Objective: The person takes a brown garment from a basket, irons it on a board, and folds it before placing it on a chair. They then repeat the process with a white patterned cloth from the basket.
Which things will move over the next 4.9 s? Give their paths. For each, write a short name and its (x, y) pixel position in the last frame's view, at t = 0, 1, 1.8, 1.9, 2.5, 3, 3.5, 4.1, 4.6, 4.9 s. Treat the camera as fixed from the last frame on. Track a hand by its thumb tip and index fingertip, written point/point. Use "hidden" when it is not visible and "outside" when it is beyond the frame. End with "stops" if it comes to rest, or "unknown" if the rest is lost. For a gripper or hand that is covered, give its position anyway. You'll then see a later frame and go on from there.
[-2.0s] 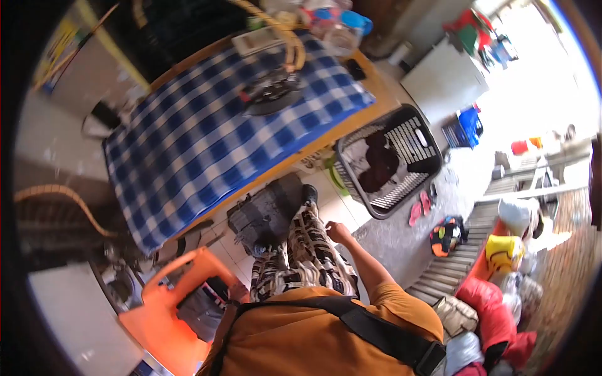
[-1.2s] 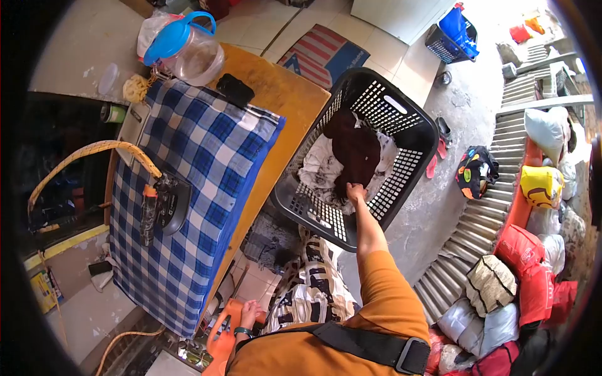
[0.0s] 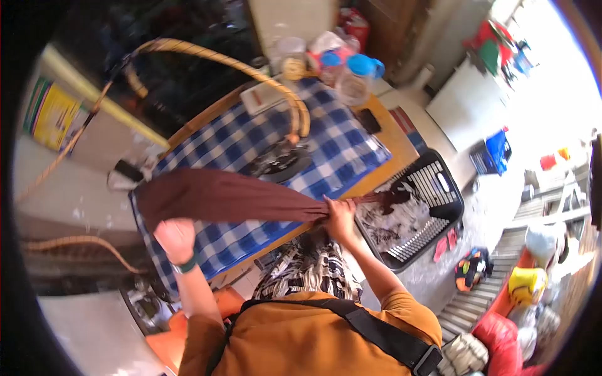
dark brown cloth: (240, 196) (205, 228) (173, 204) (173, 200) (221, 214) (229, 213) (203, 206) (234, 215) (176, 240) (177, 240)
left hand: (184, 203)/(172, 187) (202, 228)/(185, 225) (114, 228)/(115, 216) (115, 232)/(115, 222) (169, 228)/(167, 224) (206, 202)/(204, 200) (128, 214)/(123, 207) (168, 211)/(165, 212) (204, 213)/(202, 208) (199, 238)/(191, 229)
right hand: (325, 211)/(330, 192) (245, 208)/(245, 197) (300, 175)/(304, 160) (299, 164)/(299, 149) (335, 160)/(337, 156) (318, 181)/(313, 171) (352, 139)/(345, 136) (316, 144)/(320, 153) (243, 200)/(240, 185) (257, 180)/(250, 169)

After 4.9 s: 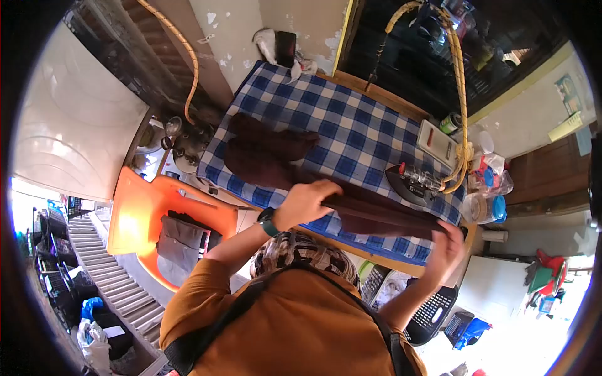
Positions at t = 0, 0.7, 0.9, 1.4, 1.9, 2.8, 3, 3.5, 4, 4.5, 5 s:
dark brown cloth: (315, 180) (296, 249) (321, 205) (347, 205) (378, 212) (331, 207) (332, 205) (365, 188) (364, 213) (343, 205) (281, 173)
left hand: (335, 203)/(339, 189) (132, 120)/(129, 108) (199, 92)/(202, 80) (245, 105)/(249, 103) (324, 182)/(328, 169) (286, 181)/(285, 173) (305, 181)/(303, 174) (335, 186)/(337, 186) (343, 208)/(343, 201) (223, 163)/(221, 152) (37, 113)/(41, 112)
right hand: (435, 232)/(441, 222) (520, 321)/(524, 319) (520, 292)/(522, 289) (488, 248)/(496, 246) (348, 191)/(349, 184) (350, 172)/(350, 164) (347, 179)/(348, 172) (343, 204)/(342, 195) (376, 186)/(379, 176) (378, 188)/(381, 188) (419, 189)/(426, 178)

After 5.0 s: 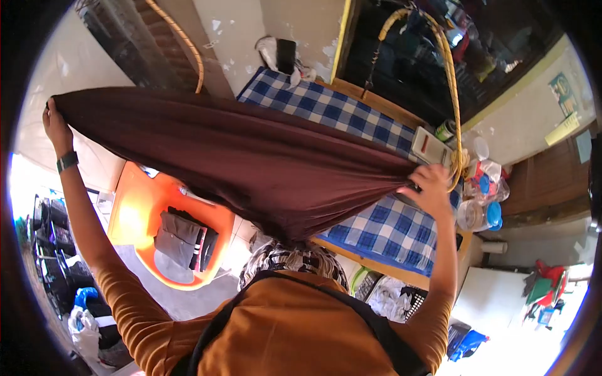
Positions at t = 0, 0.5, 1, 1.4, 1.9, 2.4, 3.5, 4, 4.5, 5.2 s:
dark brown cloth: (263, 162) (247, 127) (237, 122) (254, 122) (272, 117) (275, 111) (293, 162) (293, 128) (291, 138) (341, 98)
left hand: (52, 97)/(56, 97) (41, 102)/(43, 104) (41, 100)/(44, 100) (51, 84)/(55, 87) (56, 83)/(60, 82) (89, 60)/(93, 59) (156, 181)/(153, 180) (294, 155)/(282, 139) (278, 166)/(271, 165) (236, 174)/(234, 157)
right hand: (404, 188)/(412, 178) (476, 154)/(487, 141) (484, 133)/(489, 134) (574, 202)/(560, 196) (546, 156)/(553, 157) (480, 78)/(481, 71) (404, 233)/(407, 227) (304, 155)/(297, 132) (293, 158)/(289, 150) (446, 38)/(444, 32)

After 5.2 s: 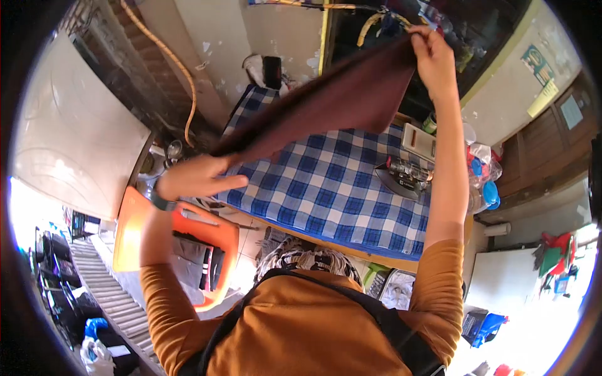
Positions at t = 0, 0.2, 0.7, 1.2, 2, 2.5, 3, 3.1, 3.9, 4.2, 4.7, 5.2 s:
dark brown cloth: (329, 103) (312, 71) (326, 86) (340, 65) (323, 172) stops
black steam iron with hose: (403, 177) (403, 177) (403, 177) (403, 177) (403, 177) (403, 177) (393, 173) (367, 196) (300, 194) (275, 200) (360, 171) (278, 153)
left hand: (243, 176)/(240, 163) (201, 83)/(183, 73) outside outside (253, 218)/(255, 209) (328, 235)/(336, 223) (275, 206)/(266, 202) (263, 206)/(254, 208) (246, 193)/(243, 189) (275, 137)/(277, 139) (292, 114)/(286, 118) (298, 92)/(297, 90)
right hand: (414, 34)/(411, 29) (460, 3)/outside (493, 13)/(486, 9) (458, 25)/(453, 25) (380, 239)/(376, 234) (400, 187)/(400, 171) (393, 170)/(397, 163) (372, 192)/(373, 179) (297, 197)/(302, 187) (280, 200)/(284, 186) (360, 164)/(365, 167) (274, 156)/(284, 146)

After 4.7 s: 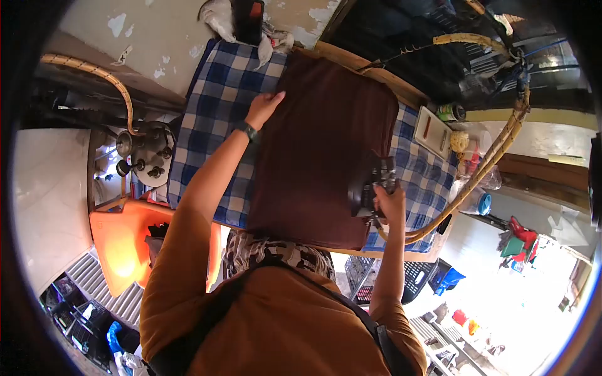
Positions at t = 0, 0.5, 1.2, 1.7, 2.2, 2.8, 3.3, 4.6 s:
dark brown cloth: (320, 150) (320, 150) (320, 150) (316, 177) (317, 169) stops
black steam iron with hose: (373, 185) (270, 169) (420, 195) (420, 195) (414, 199) (374, 184) (388, 123) (310, 185)
left hand: (281, 92)/(272, 95) (289, 53)/(288, 48) (260, 191)/(253, 194) (246, 237)/(241, 235) (249, 187)/(241, 184) (288, 89)/(280, 97) (275, 79)/(270, 76) (242, 224)/(240, 227)
right hand: (375, 183)/(379, 182) (266, 179)/(276, 154) (387, 197)/(399, 200) (376, 246)/(385, 240) (423, 204)/(428, 185) (383, 187)/(393, 168) (393, 120)/(402, 109) (312, 184)/(324, 163)

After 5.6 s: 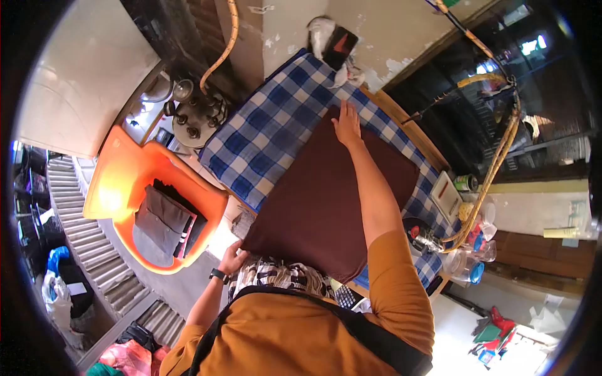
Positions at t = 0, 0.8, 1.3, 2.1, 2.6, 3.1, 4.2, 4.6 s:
dark brown cloth: (325, 197) (386, 188) (430, 148) (341, 199) (334, 190) (331, 179) stops
black steam iron with hose: (420, 237) (420, 237) (420, 237) (420, 237) (420, 237) (420, 237) (415, 236) (420, 218)
left hand: (249, 250)/(248, 241) (166, 108)/(151, 101) (242, 27)/(244, 15) (206, 183)/(208, 178) (256, 141)/(261, 134) (297, 101)/(294, 92) (248, 152)/(233, 148) (254, 131)/(246, 134)
right hand: (337, 113)/(344, 101) (511, 204)/(512, 198) (506, 215)/(510, 209) (392, 280)/(392, 278) (385, 224)/(387, 217) (405, 173)/(417, 170) (423, 247)/(427, 226) (423, 207)/(426, 210)

